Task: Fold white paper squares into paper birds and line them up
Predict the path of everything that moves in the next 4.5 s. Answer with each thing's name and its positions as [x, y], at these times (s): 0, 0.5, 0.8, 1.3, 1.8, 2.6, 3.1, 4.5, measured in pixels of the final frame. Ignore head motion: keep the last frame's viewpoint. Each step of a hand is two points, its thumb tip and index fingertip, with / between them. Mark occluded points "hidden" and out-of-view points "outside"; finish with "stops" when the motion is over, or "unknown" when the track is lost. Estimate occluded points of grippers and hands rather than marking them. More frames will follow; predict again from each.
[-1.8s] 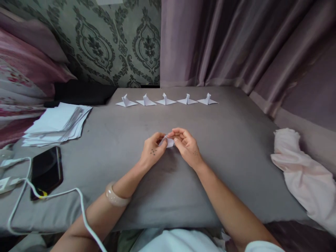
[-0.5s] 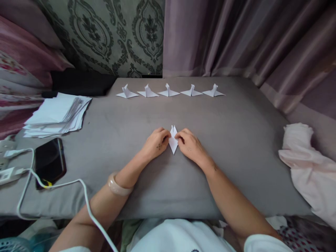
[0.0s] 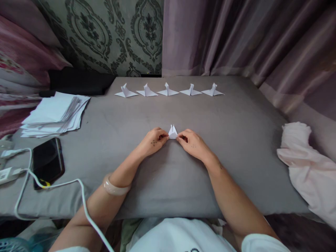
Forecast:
white paper bird: [173, 133] [173, 133] [173, 133] [173, 133] [172, 132] [174, 133] [172, 133] [167, 139]
left hand: [168, 138]/[169, 139] [168, 136]/[168, 138] [169, 136]/[167, 138] [169, 137]/[166, 139] [168, 137]/[168, 135] [169, 149]/[174, 139] [168, 147]/[171, 145] [165, 133]/[166, 131]
right hand: [178, 138]/[176, 140] [178, 136]/[177, 139] [178, 136]/[177, 138] [178, 136]/[178, 139] [177, 136]/[178, 139] [180, 135]/[179, 136] [176, 137]/[179, 136] [180, 145]/[170, 145]

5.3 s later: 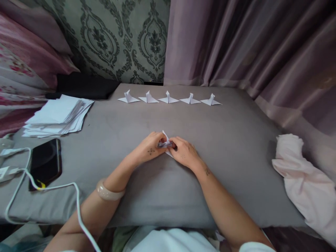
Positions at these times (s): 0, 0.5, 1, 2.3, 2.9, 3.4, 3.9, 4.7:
left hand: [167, 147]/[164, 144] [166, 139]/[164, 141] [167, 140]/[162, 143] [172, 139]/[168, 142] [171, 138]/[164, 143] [172, 139]/[172, 140] stops
right hand: [170, 147]/[168, 145] [172, 141]/[171, 142] [173, 140]/[173, 141] [175, 138]/[173, 136] [169, 132]/[173, 138] [171, 134]/[172, 137] stops

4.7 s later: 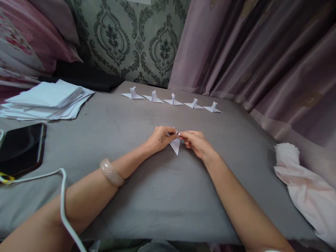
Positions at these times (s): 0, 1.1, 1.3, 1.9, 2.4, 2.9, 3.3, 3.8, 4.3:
white paper bird: [176, 143] [177, 143] [176, 143] [177, 143] [177, 144] [177, 139] [172, 134] [174, 135] [175, 137]
left hand: [179, 136]/[178, 138] [179, 135]/[178, 138] [179, 135]/[178, 138] [181, 136]/[178, 139] [179, 136]/[178, 140] [174, 136]/[172, 138] [171, 134]/[168, 134] [166, 132]/[170, 131] [172, 137]/[171, 133]
right hand: [179, 134]/[180, 136] [181, 136]/[180, 135] [180, 136]/[179, 136] [183, 135]/[180, 136] [183, 137]/[180, 138] [187, 132]/[183, 128] [175, 143]/[174, 140] [179, 140]/[178, 141] [179, 138]/[179, 140]

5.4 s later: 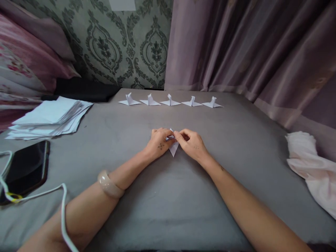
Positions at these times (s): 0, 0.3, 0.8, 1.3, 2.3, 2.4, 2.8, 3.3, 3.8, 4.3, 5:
right hand: [175, 134]/[176, 140] [176, 135]/[176, 139] [178, 136]/[178, 139] [178, 138]/[179, 141] [177, 136]/[181, 140] [177, 137]/[181, 140] [177, 138]/[180, 140] [178, 139]/[181, 141] [181, 139]/[184, 141] [179, 139]/[177, 139] [184, 135]/[179, 128]

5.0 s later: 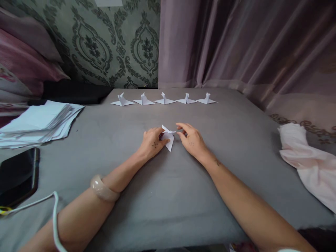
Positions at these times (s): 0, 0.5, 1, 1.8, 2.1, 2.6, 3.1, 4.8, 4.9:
white paper bird: [169, 138] [170, 139] [164, 133] [168, 131] [167, 131] [165, 131] [198, 109] [200, 105] [200, 105]
left hand: [168, 139]/[166, 136] [168, 136]/[167, 140] [164, 135]/[161, 130] [155, 135]/[162, 134] [157, 138]/[165, 136] [153, 134]/[161, 136] [153, 134]/[159, 135] unknown
right hand: [179, 133]/[174, 127] [174, 129]/[174, 130] [173, 135]/[169, 134] [176, 136]/[171, 135] [173, 137]/[169, 136] [167, 134]/[169, 134] [200, 111]/[199, 113] [184, 131]/[182, 130] [183, 130]/[182, 130]

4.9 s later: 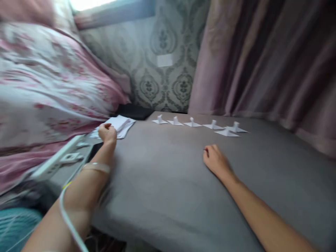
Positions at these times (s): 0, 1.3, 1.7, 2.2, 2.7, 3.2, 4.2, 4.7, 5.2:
white paper square: hidden hidden hidden hidden [112, 117] [163, 116] [191, 155] stops
left hand: [106, 129]/[105, 125] [119, 126]/[112, 121] [119, 128]/[109, 120] unknown
right hand: [205, 151]/[204, 151] [204, 150]/[204, 150] [204, 150]/[204, 150] [204, 150]/[204, 151] [204, 150]/[204, 150] [205, 147]/[205, 143] [203, 162]/[201, 164] [203, 158]/[209, 165] [205, 158]/[209, 164]

